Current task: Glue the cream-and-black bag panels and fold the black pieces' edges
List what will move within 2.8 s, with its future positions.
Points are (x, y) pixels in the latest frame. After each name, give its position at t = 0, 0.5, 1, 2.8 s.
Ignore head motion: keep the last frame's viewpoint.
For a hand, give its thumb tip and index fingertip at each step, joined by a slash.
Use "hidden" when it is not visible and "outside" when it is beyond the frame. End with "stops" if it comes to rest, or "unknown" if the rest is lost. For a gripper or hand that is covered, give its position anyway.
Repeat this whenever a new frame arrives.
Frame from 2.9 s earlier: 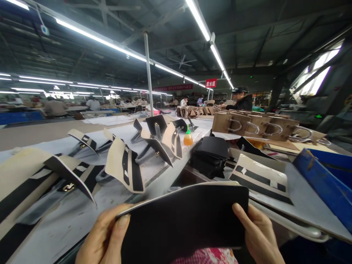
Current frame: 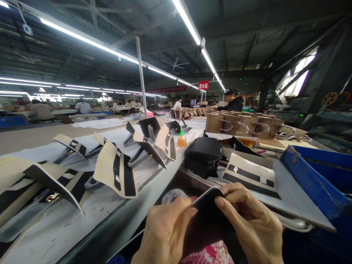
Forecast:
cream-and-black bag panel with black lining: (202, 222) (210, 238) (193, 225) (269, 179)
left hand: (191, 207)/(201, 207) (202, 214)/(208, 229) (195, 201)/(200, 206) unknown
right hand: (216, 196)/(227, 208) (227, 183)/(217, 202) (190, 215)/(184, 207) (326, 175)/(318, 182)

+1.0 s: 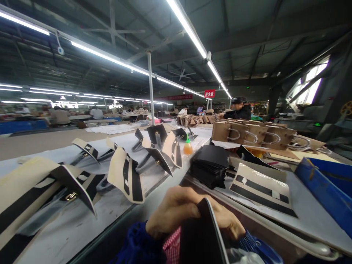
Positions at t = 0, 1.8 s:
cream-and-black bag panel with black lining: (201, 235) (280, 193)
right hand: (197, 224)/(191, 216) (342, 192)/(335, 200)

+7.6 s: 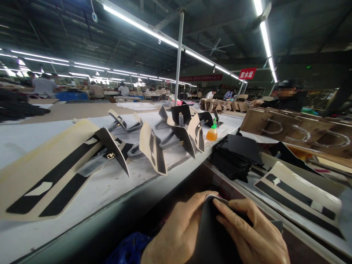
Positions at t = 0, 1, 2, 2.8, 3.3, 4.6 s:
cream-and-black bag panel: (212, 197) (214, 201) (211, 206) (213, 216) (210, 197) (220, 189)
black lining piece: (212, 235) (213, 234) (213, 227) (222, 233) (210, 214) (209, 205)
left hand: (208, 209)/(218, 194) (199, 205)/(205, 203) (188, 211)/(193, 205) (198, 223)/(211, 212) (183, 202)/(191, 197) (170, 188)/(173, 184)
right hand: (227, 213)/(217, 199) (228, 211)/(227, 197) (237, 205)/(237, 205) (233, 206)/(225, 200) (243, 204)/(243, 198) (260, 227)/(268, 216)

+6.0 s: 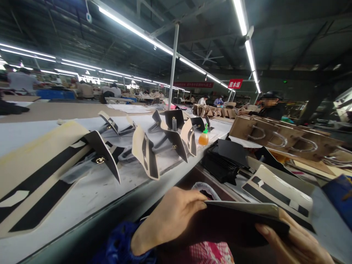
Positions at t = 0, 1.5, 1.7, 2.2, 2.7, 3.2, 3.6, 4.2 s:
cream-and-black bag panel: (234, 206) (234, 204) (240, 215) (246, 212) (252, 223) (251, 213) (248, 229) (211, 204)
black lining piece: (223, 226) (238, 228) (244, 234) (250, 235) (254, 254) (250, 244) (234, 227) hidden
left hand: (203, 201)/(214, 210) (218, 212)/(222, 223) (222, 225)/(222, 232) (238, 225)/(236, 225) (240, 230)/(229, 251) (246, 215)/(243, 231) (238, 197)/(260, 197) (183, 209)/(192, 176)
right hand: (254, 220)/(250, 221) (260, 213)/(265, 226) (264, 213)/(271, 233) (269, 218)/(276, 243) (257, 225)/(258, 223) (259, 198)/(238, 193) (242, 191)/(237, 201) (242, 190)/(244, 202)

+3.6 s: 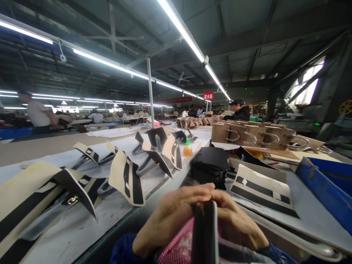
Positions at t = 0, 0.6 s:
cream-and-black bag panel: (213, 231) (188, 216)
left hand: (193, 202)/(213, 197) (155, 229)/(169, 192)
right hand: (209, 196)/(213, 206) (214, 194)/(221, 205)

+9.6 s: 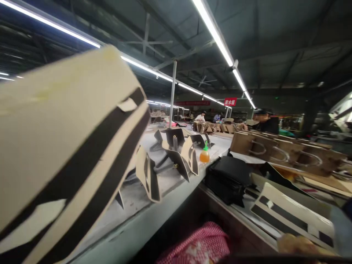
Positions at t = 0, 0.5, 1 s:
cream-and-black bag panel: (120, 215) (215, 223) (208, 223)

